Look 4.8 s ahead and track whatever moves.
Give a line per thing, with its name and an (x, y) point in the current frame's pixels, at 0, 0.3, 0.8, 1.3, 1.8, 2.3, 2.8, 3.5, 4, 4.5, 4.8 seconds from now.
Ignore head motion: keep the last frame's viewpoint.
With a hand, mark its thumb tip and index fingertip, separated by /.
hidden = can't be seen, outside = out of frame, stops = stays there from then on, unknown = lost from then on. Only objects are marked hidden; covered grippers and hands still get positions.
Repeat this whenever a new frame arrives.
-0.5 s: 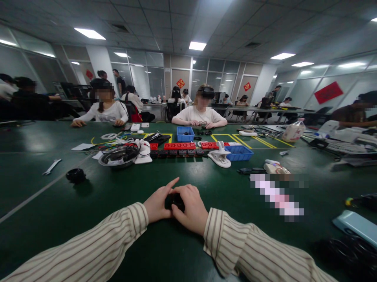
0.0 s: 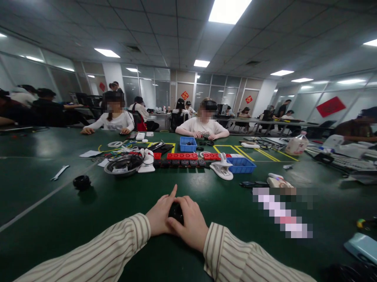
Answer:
black threaded gland body: (176, 215) (179, 215) (179, 216) (176, 217) (173, 226) (175, 223) (175, 226) (174, 224) (174, 223) (175, 222) (175, 219)
black plastic ring nut: (176, 210) (181, 211) (180, 211) (177, 212) (177, 215) (176, 218) (176, 221) (175, 220) (175, 219) (175, 216) (176, 214)
left hand: (178, 231)/(176, 184) (178, 226)/(164, 179) (170, 213)/(179, 191) (178, 232)/(182, 205) (174, 235)/(183, 216) (180, 236)/(185, 211) (176, 237)/(185, 210) (174, 235)/(184, 219) (178, 238)/(182, 216) (175, 232)/(182, 211) (178, 237)/(183, 200)
right hand: (171, 220)/(173, 203) (175, 212)/(178, 196) (172, 216)/(176, 200) (172, 217)/(175, 206) (176, 229)/(171, 229) (168, 226)/(175, 212) (173, 233)/(170, 216) (178, 235)/(166, 226) (166, 228)/(174, 215) (174, 229)/(171, 209) (168, 226)/(174, 203)

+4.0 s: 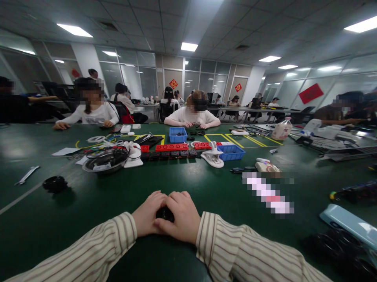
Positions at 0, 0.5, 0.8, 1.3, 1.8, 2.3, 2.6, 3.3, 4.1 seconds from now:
black threaded gland body: (164, 217) (164, 215) (165, 213) (165, 212) (163, 211) (164, 209) (166, 208) (172, 211) hidden
black plastic ring nut: (165, 212) (165, 210) (165, 207) (166, 206) (165, 206) (175, 193) (188, 178) hidden hidden
left hand: (169, 231)/(172, 208) (166, 225)/(172, 203) (169, 229)/(173, 192) (167, 220)/(172, 185) (165, 216)/(171, 184) (169, 217)/(171, 184) (168, 216)/(173, 186) (174, 227)/(180, 206) (95, 178)/(81, 188)
right hand: (155, 223)/(163, 208) (162, 223)/(159, 203) (156, 221)/(163, 196) (160, 219)/(163, 198) (165, 215)/(159, 200) (173, 197)/(170, 184) (183, 184)/(186, 182) (176, 192)/(172, 186) (176, 195)/(172, 189)

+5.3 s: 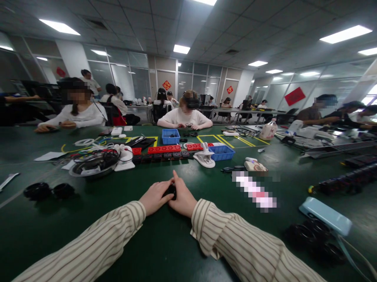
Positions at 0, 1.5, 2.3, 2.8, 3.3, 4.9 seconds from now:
black plastic ring nut: (171, 190) (93, 183) (47, 183) hidden hidden (53, 189)
left hand: (172, 194)/(173, 180) (102, 187)/(89, 179) (60, 180)/(45, 176) unknown
right hand: (172, 198)/(173, 171) (177, 184)/(177, 173) (175, 185)/(173, 180) (177, 186)/(174, 180) (176, 186)/(173, 180) (307, 238)/(290, 218)

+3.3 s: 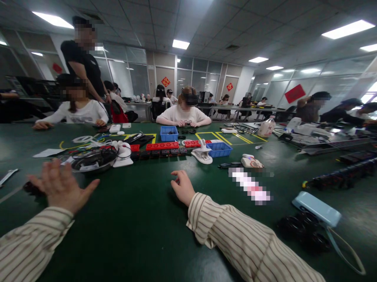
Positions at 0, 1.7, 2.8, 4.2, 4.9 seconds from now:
black plastic cable gland: (289, 227) (289, 227) (149, 188) (145, 195) (152, 194)
right hand: (173, 181)/(171, 175) (297, 230)/(283, 212) (148, 188)/(155, 181) (148, 204)/(144, 206) (149, 196)/(152, 189)

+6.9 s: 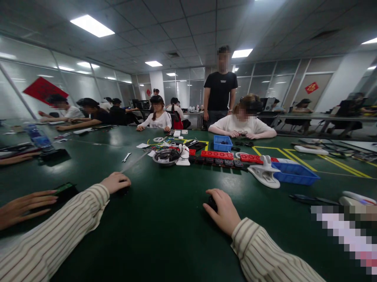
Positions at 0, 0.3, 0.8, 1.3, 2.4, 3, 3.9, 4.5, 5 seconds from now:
black threaded gland body: (124, 189) (122, 188) (122, 190) (123, 188) (132, 184) stops
left hand: (129, 183)/(129, 186) (130, 183)/(132, 181) (131, 182)/(133, 177) (133, 180)/(134, 177) (218, 217)/(215, 181) (209, 207)/(213, 200) (208, 210)/(215, 200) (213, 210)/(214, 198) (212, 216)/(218, 199)
right hand: (206, 204)/(206, 194) (205, 203)/(205, 194) (205, 202)/(205, 195) (208, 202)/(204, 195) (211, 197)/(211, 192) (214, 206)/(208, 196) (214, 208)/(208, 199) (208, 202)/(213, 195) (210, 207)/(208, 200)

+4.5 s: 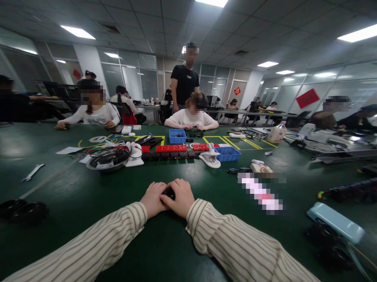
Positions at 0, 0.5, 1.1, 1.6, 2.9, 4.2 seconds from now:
black plastic cable gland: (169, 193) (167, 200) (166, 197) (170, 194) (165, 199) (165, 200)
right hand: (162, 197)/(167, 190) (164, 202)/(161, 196) (166, 201)/(163, 194) (161, 198)/(169, 186) (166, 202)/(161, 197) (164, 203)/(160, 197)

